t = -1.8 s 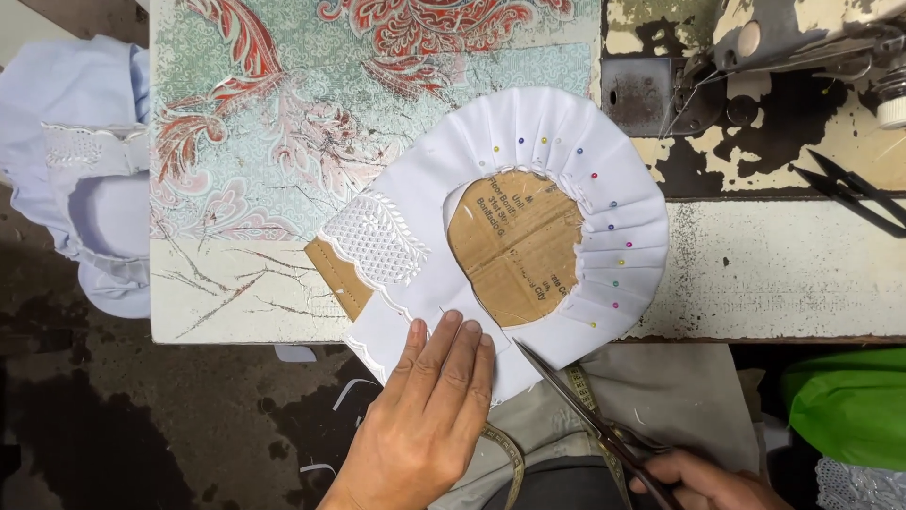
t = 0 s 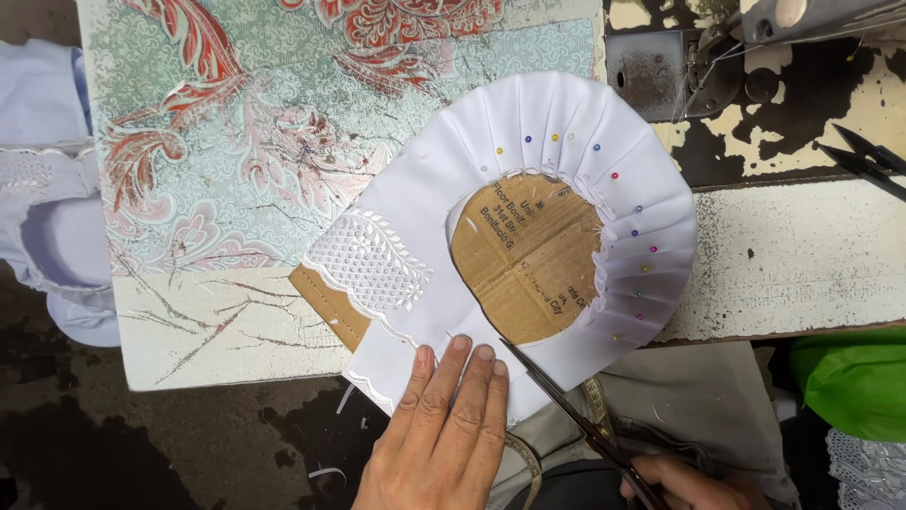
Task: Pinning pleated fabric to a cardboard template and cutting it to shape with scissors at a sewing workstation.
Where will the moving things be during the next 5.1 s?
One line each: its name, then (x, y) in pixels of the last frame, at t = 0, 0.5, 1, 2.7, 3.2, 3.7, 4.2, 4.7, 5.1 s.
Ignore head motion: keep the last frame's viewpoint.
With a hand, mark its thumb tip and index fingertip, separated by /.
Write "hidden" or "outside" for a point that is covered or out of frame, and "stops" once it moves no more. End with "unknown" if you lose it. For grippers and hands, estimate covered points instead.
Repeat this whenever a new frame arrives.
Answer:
white pleated fabric pinned to cardboard template: (507, 264) (507, 264) (507, 264) (507, 264) (513, 275) (556, 319) (598, 337) stops
large dark tailor's scissors: (595, 436) hidden hidden (543, 412) (567, 418) (600, 427) (648, 439) (655, 441) (657, 438)
left hand: (491, 405)/(505, 370) (498, 389)/(508, 372) (500, 391)/(511, 376) (497, 390)/(506, 384) (389, 234)/(359, 189) (450, 318)/(438, 311) (508, 364)/(484, 335) (512, 368)/(474, 343) (512, 373)/(479, 340)

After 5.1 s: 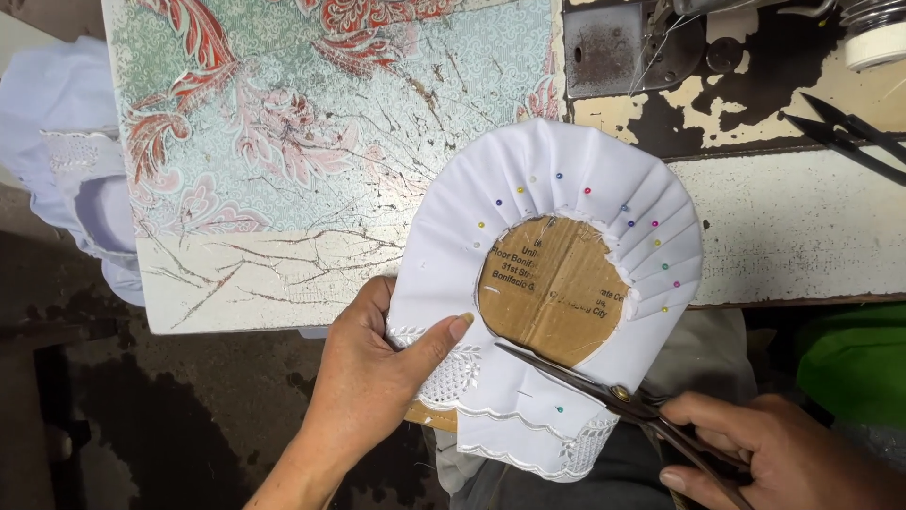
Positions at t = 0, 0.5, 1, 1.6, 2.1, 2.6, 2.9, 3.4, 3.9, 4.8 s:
large dark tailor's scissors: (621, 398) (630, 392) (634, 388) (630, 391) (628, 395) (624, 397) (623, 395) (619, 398) (616, 414) (610, 417)
left hand: (461, 322)/(439, 295) (460, 322)/(437, 304) (459, 325)/(436, 310) (460, 326)/(437, 310) (461, 328)/(438, 309) (464, 331)/(436, 318) (464, 332)/(437, 320) (465, 334)/(437, 322) (469, 344)/(442, 326) (449, 341)/(438, 319)
right hand: (664, 478)/(659, 446) (678, 467)/(663, 435) (683, 463)/(673, 434) (681, 470)/(669, 433) (677, 479)/(666, 439) (670, 481)/(668, 447) (672, 468)/(678, 453) (665, 474)/(664, 453) (663, 502)/(655, 463) (637, 487)/(630, 448)

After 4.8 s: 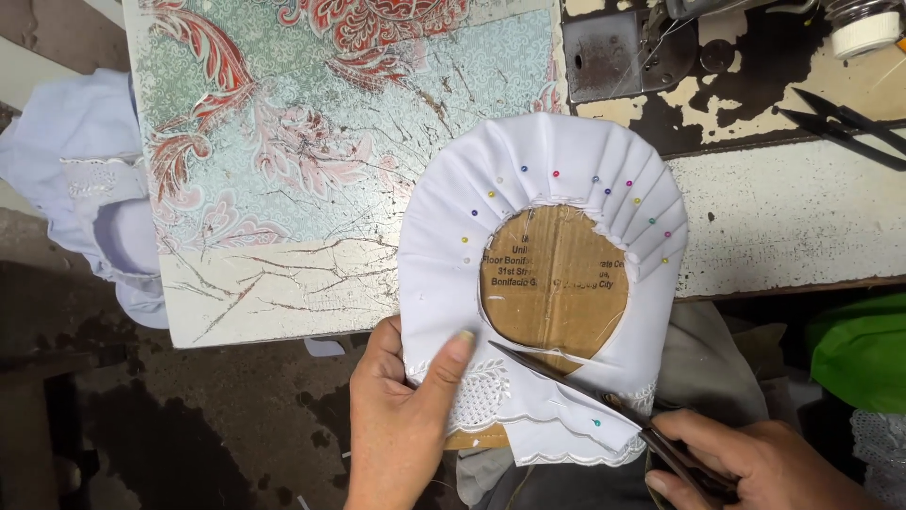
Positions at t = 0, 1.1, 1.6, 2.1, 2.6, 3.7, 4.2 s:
white pleated fabric pinned to cardboard template: (546, 290) (589, 280) (599, 282) (607, 278) (610, 276) (622, 280) (623, 270)
large dark tailor's scissors: (626, 414) (636, 422) (638, 427) (637, 428) (634, 427) (647, 428) (639, 420)
left hand: (466, 338)/(453, 319) (497, 314)/(491, 301) (516, 318)/(503, 307) (526, 315)/(512, 311) (528, 313)/(518, 315) (540, 317)/(528, 320) (542, 313)/(531, 312)
right hand: (657, 483)/(648, 444) (666, 509)/(664, 467) (666, 505)/(662, 459) (655, 506)/(663, 468) outside/(655, 475) outside/(676, 466) (650, 504)/(647, 430)

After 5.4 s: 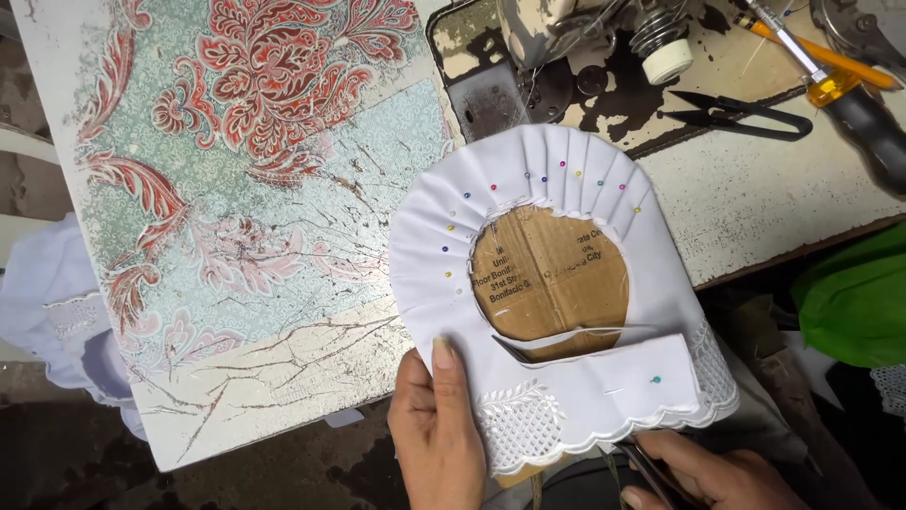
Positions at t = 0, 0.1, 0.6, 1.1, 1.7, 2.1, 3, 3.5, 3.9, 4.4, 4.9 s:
white pleated fabric pinned to cardboard template: (548, 293) (548, 291) (570, 289) (563, 286) (564, 290) (564, 291) (551, 296) (493, 310) (489, 311) (485, 314) (490, 322)
large dark tailor's scissors: (600, 425) (599, 424) (602, 428) (591, 437) (577, 441) (577, 445) (585, 407) (745, 218) (698, 173) stops
thin white fabric offcut: (538, 341) (538, 341) (538, 341) (538, 341) (538, 341) (538, 341) (538, 341) (538, 341) (538, 341) (493, 341) (696, 221)
left hand: (447, 344)/(470, 364) (450, 337)/(474, 349) (468, 326)/(469, 385) (461, 325)/(480, 325) (463, 333)/(474, 325) (465, 338)/(486, 368) (445, 336)/(457, 323) (383, 330)/(410, 357) (384, 336)/(410, 355) (394, 356)/(415, 353) (390, 355)/(413, 354)
right hand: (632, 500)/(621, 453) (630, 499)/(618, 455) outside/(638, 489) outside/(630, 467) (629, 485)/(603, 483) (614, 472)/(594, 477) outside/(603, 486) (777, 328)/(829, 286) (755, 264)/(739, 203) (509, 361)/(535, 361) (680, 280)/(692, 259)

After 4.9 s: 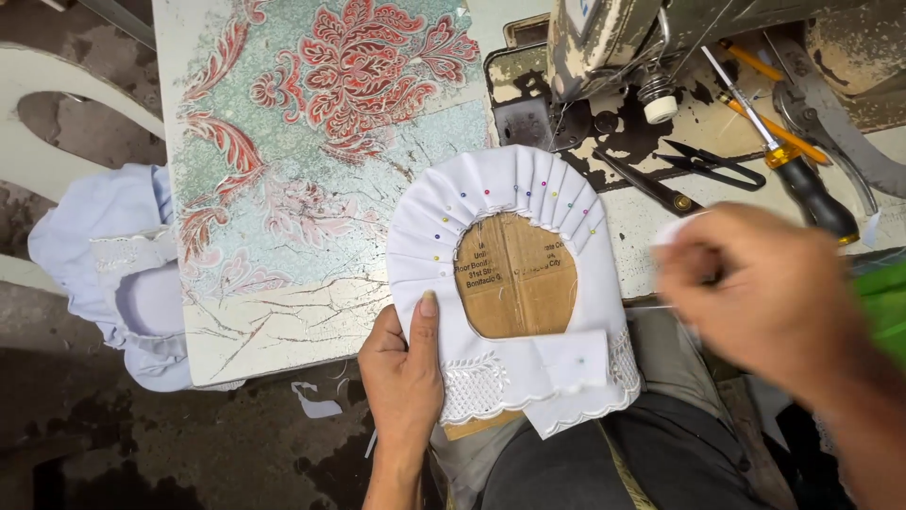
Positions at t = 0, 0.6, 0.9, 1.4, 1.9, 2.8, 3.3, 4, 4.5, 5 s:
white pleated fabric pinned to cardboard template: (508, 289) (525, 289) (521, 287) (526, 295) (525, 303) (515, 296) (501, 285) (492, 268) (491, 275) (475, 276)
left hand: (428, 301)/(442, 308) (448, 295)/(448, 324) (455, 300)/(422, 280) (442, 319)/(419, 285) (438, 318)/(433, 316) (433, 295)/(416, 340) (414, 295)/(403, 285) (387, 367)/(367, 361) (408, 376)/(404, 371) (374, 358)/(368, 349)
right hand: (656, 272)/(666, 258) (574, 335)/(590, 342) (572, 338)/(582, 323) (576, 342)/(583, 331) (588, 343)/(587, 333) (581, 329)/(588, 326) (567, 317)/(572, 310) (550, 303)/(553, 295) (536, 318)/(538, 312) (510, 324)/(511, 321)

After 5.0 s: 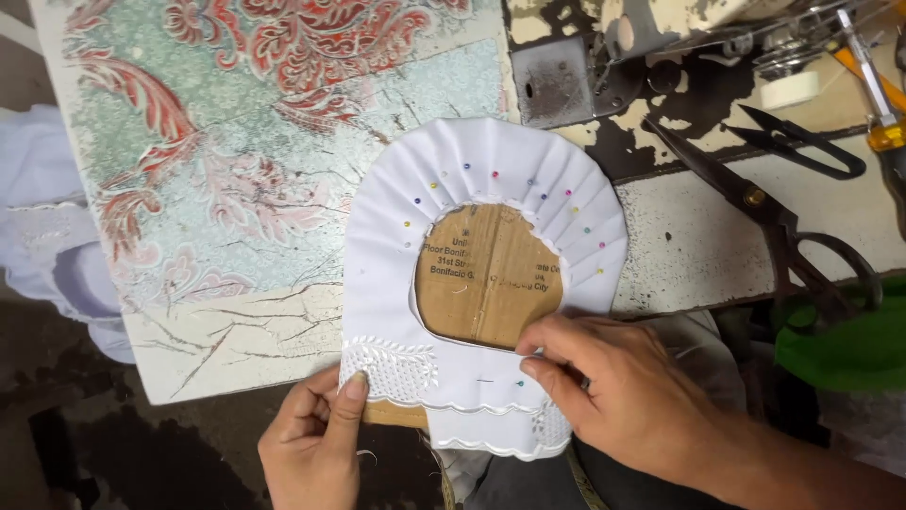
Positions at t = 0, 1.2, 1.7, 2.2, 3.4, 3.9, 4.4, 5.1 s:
white pleated fabric pinned to cardboard template: (484, 288) (478, 296) (478, 299) (485, 297) (483, 296) (489, 295) (498, 295) (521, 303)
large dark tailor's scissors: (755, 197) (755, 197) (775, 189) hidden (595, 385) (586, 395) (588, 391) (583, 398)
left hand: (364, 382)/(356, 366) (434, 373)/(420, 431) (442, 371)/(439, 410) (448, 364)/(433, 439) (449, 371)/(439, 440) (454, 376)/(434, 454) (425, 373)/(433, 379) (376, 389)/(376, 392)
right hand: (530, 362)/(530, 358) (605, 354)/(603, 333) (817, 314)/(824, 231) unknown

